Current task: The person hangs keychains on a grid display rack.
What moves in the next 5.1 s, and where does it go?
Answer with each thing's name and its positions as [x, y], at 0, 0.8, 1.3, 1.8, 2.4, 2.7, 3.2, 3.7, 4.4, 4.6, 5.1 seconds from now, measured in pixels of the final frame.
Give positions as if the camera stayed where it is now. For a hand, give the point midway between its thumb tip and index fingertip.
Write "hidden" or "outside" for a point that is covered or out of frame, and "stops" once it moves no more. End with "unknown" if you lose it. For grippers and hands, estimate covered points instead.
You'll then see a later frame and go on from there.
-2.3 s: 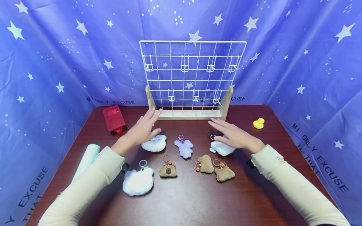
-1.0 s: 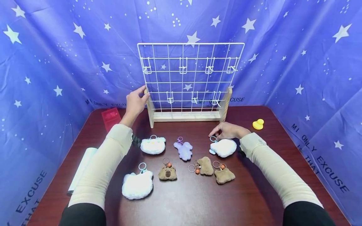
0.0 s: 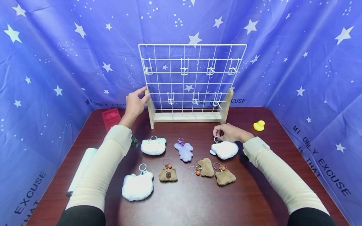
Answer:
white plush keychain with blue spots: [225, 149] [225, 149] [222, 139] [229, 130] [234, 108] [234, 103] [234, 93] stops
right hand: [220, 139] [223, 133] [228, 125] [235, 112] [243, 92] [246, 82] [245, 72] [243, 73] [245, 92] [241, 102] [218, 119]

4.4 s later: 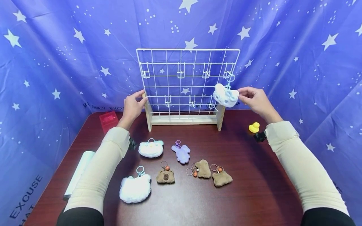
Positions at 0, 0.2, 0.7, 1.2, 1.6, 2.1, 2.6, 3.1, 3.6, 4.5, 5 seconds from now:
purple plush bunny keychain: [181, 153] [181, 153] [181, 153] [181, 153] [181, 153] [181, 153] [181, 153] [181, 154] [181, 154] [189, 134] [192, 123]
right hand: [240, 95] [236, 104] [214, 121] [193, 131] [182, 139] [180, 141] [181, 143] [183, 143] [182, 142] [193, 126] [199, 112]

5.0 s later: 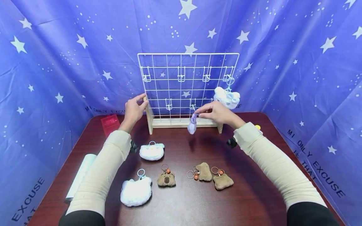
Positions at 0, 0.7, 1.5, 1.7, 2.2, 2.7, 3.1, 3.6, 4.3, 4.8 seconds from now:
purple plush bunny keychain: [192, 126] [200, 108] [204, 94] stops
right hand: [200, 115] [209, 94] [211, 80] [212, 79] [211, 78] [212, 79] [215, 81] [209, 89] [193, 105] [182, 116]

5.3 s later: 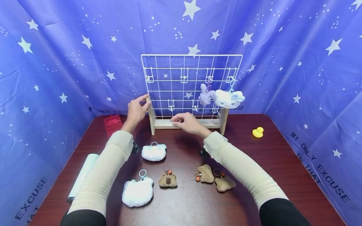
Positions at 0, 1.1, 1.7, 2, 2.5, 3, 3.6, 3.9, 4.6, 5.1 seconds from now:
white plush cat keychain: [154, 153] [154, 153] [154, 153] [154, 153] [153, 153] [154, 153] [154, 153] [154, 152] [157, 152] [161, 147]
right hand: [174, 123] [160, 135] [157, 142] [156, 143] [156, 144] [159, 143] [158, 142] [160, 141] [164, 138] [169, 133]

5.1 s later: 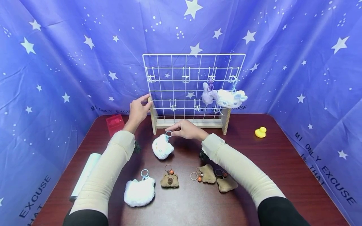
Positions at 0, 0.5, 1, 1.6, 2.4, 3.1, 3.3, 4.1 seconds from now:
white plush cat keychain: [162, 147] [174, 140] [178, 136] [185, 128] [187, 114] [187, 105] [187, 101] [186, 99]
right hand: [171, 133] [175, 128] [180, 123] [187, 114] [190, 97] [191, 85] [191, 83] [190, 78]

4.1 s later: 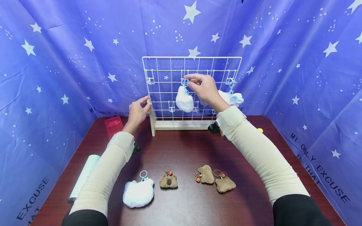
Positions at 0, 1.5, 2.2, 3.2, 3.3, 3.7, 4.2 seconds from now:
right hand: [188, 80] [197, 95] [206, 118] [214, 156] [215, 159] [219, 169] [220, 173]

